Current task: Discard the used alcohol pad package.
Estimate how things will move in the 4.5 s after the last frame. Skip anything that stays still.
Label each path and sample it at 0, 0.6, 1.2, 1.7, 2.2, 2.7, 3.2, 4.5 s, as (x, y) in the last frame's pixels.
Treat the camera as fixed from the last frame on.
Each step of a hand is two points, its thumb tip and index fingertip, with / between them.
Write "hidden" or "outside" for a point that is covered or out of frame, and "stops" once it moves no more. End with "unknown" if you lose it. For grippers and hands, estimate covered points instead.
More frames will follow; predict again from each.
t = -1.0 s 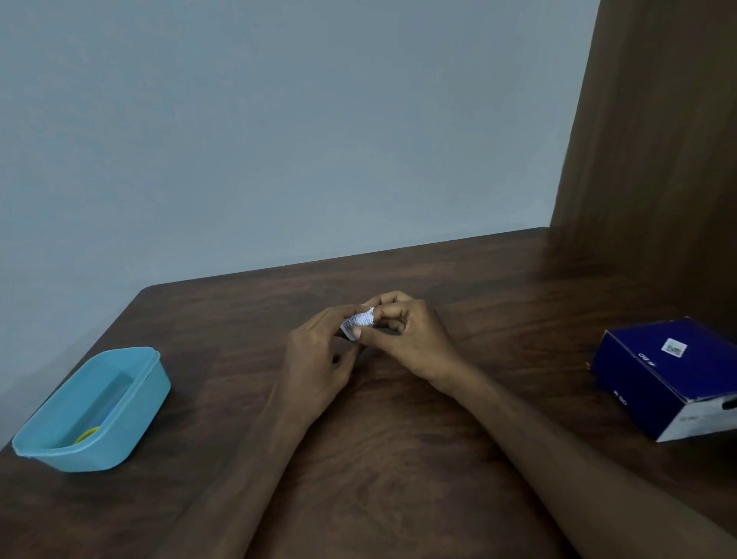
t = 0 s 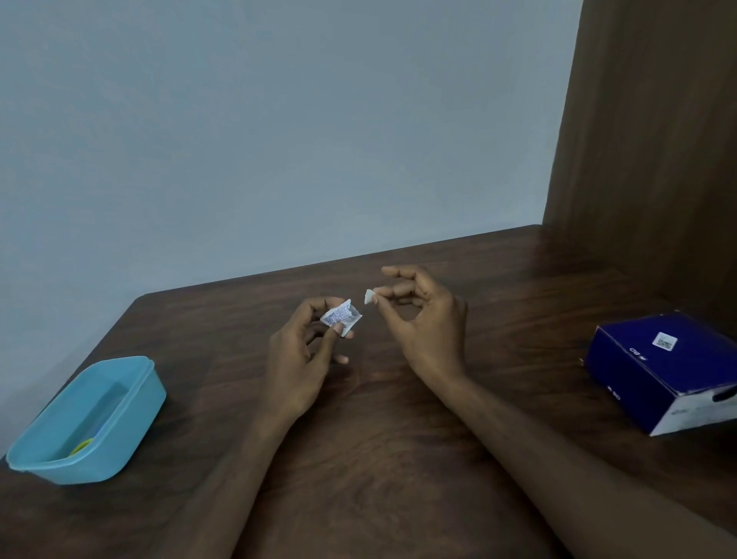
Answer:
right hand: (377, 294)/(387, 275) (361, 317)/(371, 289) (354, 329)/(364, 293) (355, 334)/(366, 294) (356, 331)/(368, 296) (352, 331)/(368, 298) (364, 314)/(369, 295) (352, 328)/(369, 296)

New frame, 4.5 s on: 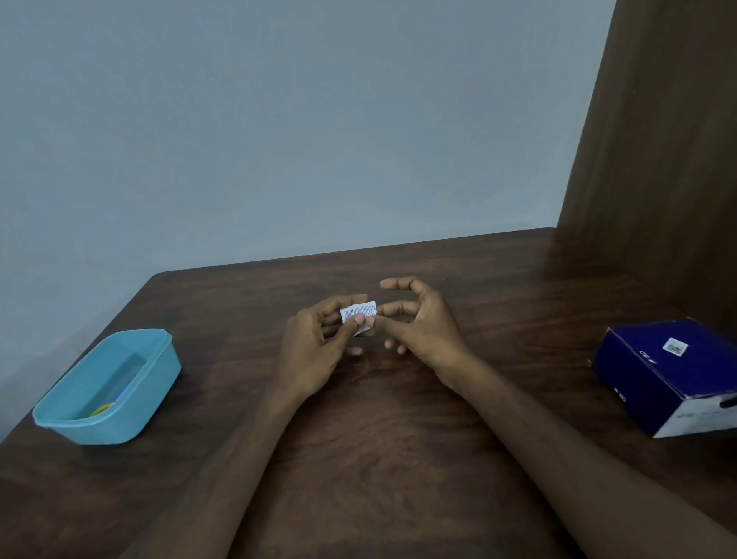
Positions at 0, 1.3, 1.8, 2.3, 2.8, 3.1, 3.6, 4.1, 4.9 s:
small white alcohol pad package: (359, 315) (363, 311) (367, 320) (373, 326) (372, 315) (371, 318) (367, 318) (383, 322) (508, 504)
left hand: (360, 319)/(364, 298) (359, 315)/(350, 315) (351, 319)/(357, 312) (366, 323)/(352, 331) (367, 322)/(366, 315) (364, 319)/(358, 313) (361, 318)/(357, 312) (373, 347)/(370, 317) (412, 516)/(372, 439)
right hand: (365, 316)/(383, 285) (370, 316)/(375, 313) (373, 318)/(370, 311) (368, 319)/(381, 313) (378, 306)/(379, 304) (376, 302)/(372, 321) (372, 312)/(369, 308) (388, 321)/(385, 319) (504, 511)/(493, 485)

